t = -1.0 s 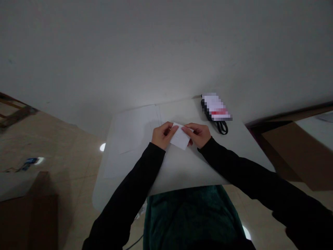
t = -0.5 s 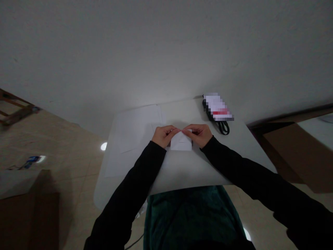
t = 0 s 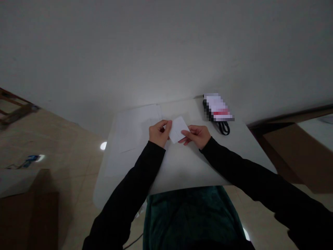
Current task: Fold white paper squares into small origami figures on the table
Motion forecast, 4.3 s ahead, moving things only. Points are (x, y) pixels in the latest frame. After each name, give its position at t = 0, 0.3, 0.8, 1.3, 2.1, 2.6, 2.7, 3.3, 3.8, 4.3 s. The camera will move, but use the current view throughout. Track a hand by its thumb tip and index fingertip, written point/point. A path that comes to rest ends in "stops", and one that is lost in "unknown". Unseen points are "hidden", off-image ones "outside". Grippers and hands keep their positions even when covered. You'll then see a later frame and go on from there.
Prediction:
small folded white paper: (178, 130) (176, 140) (178, 141) (182, 127) (183, 127) (182, 125) (182, 127) stops
left hand: (171, 122)/(172, 126) (177, 128)/(174, 133) (179, 129)/(181, 130) (183, 133)/(175, 117) (184, 135)/(183, 126) (182, 133)/(181, 123) (181, 131)/(181, 124) (176, 123)/(175, 125) (182, 128)/(179, 126) (182, 126)/(177, 124)
right hand: (181, 132)/(181, 133) (179, 139)/(179, 141) (182, 134)/(180, 138) (186, 128)/(186, 129) (189, 125)/(192, 122) (189, 135)/(186, 124) (189, 132)/(187, 124) (187, 126)/(188, 127) (186, 129)/(191, 130) (187, 124)/(193, 126)

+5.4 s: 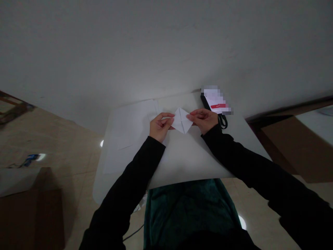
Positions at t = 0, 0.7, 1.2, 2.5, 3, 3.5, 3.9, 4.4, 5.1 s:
small folded white paper: (182, 121) (185, 118) (184, 117) (174, 125) (177, 128) (175, 127) (172, 125) (170, 124) (173, 125)
left hand: (176, 120)/(173, 117) (176, 121)/(170, 120) (174, 120)/(170, 119) (177, 122)/(172, 128) (181, 127)/(174, 131) (178, 125)/(172, 129) (175, 122)/(170, 127) (174, 121)/(167, 127) (174, 128)/(170, 127)
right hand: (187, 115)/(192, 115) (192, 112)/(197, 112) (191, 112)/(197, 112) (184, 121)/(185, 125) (181, 124)/(181, 127) (182, 127)/(179, 123) (181, 121)/(188, 126) (183, 122)/(185, 123) (187, 116)/(184, 119)

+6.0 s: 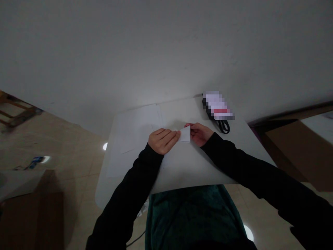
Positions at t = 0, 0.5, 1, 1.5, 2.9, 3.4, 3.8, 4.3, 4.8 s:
small folded white paper: (182, 135) (183, 136) (184, 138) (183, 136) (177, 131) (180, 135) (178, 132) (179, 134) (182, 128)
left hand: (178, 136)/(181, 135) (178, 136)/(181, 135) (179, 136)/(182, 136) (178, 137)/(181, 135) (180, 128)/(175, 132) (184, 133)/(176, 137) (181, 130)/(176, 133) (182, 133)/(178, 134) (174, 124)/(178, 123)
right hand: (190, 127)/(190, 125) (189, 129)/(190, 128) (190, 130)/(190, 129) (190, 130)/(191, 128) (187, 127)/(188, 128) (184, 133)/(186, 133) (183, 131)/(185, 132) (182, 132)/(184, 134) (186, 125)/(187, 127)

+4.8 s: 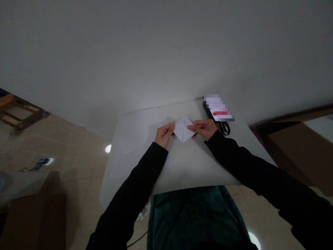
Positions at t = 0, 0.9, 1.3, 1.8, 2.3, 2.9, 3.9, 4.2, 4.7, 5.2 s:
small folded white paper: (184, 129) (181, 129) (188, 126) (178, 126) (180, 126) (181, 124) (180, 126) stops
left hand: (176, 126)/(180, 125) (179, 127)/(179, 125) (193, 137)/(185, 125) (173, 123)/(170, 119) (175, 130)/(179, 123) (180, 128)/(180, 129) (184, 130)/(178, 127) stops
right hand: (187, 127)/(188, 129) (185, 130)/(187, 133) (190, 130)/(188, 129) (192, 130)/(183, 121) (188, 129)/(187, 127) (188, 126)/(189, 127) (186, 129)/(188, 130) (186, 128)/(189, 129) (185, 129)/(189, 124) (185, 131)/(187, 122)

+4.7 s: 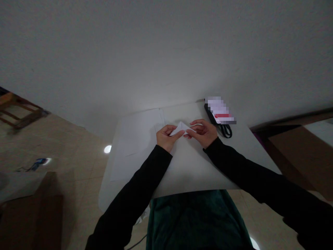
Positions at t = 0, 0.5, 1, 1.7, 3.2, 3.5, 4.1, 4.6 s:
left hand: (185, 132)/(177, 130) (185, 132)/(177, 130) (184, 133)/(176, 131) (182, 131)/(166, 134) (180, 129)/(176, 131) (180, 129)/(171, 129) (179, 129)/(175, 123) (182, 127)/(178, 126)
right hand: (187, 131)/(190, 126) (186, 133)/(188, 124) (184, 134)/(188, 139) (186, 131)/(188, 138) (190, 128)/(191, 131) (190, 128)/(191, 131) (190, 128)/(191, 130) (187, 129)/(187, 131)

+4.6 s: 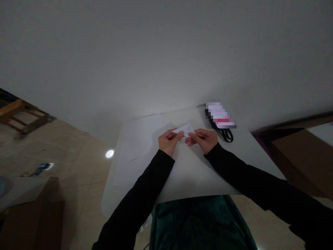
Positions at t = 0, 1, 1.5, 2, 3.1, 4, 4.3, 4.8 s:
small folded white paper: (186, 131) (184, 132) (184, 135) (186, 138) (181, 142) (182, 138) (182, 140) (185, 139)
left hand: (184, 132)/(180, 131) (177, 130)/(175, 130) (173, 129)/(174, 127) (178, 129)/(177, 126) (181, 131)/(180, 142) (180, 130)/(183, 136) (179, 131)/(191, 131) (177, 131)/(192, 132)
right hand: (189, 134)/(189, 136) (185, 137)/(186, 139) (185, 139)/(186, 143) (187, 136)/(189, 143) (185, 140)/(186, 150) (187, 136)/(189, 145) (187, 136)/(191, 146) (188, 133)/(192, 142)

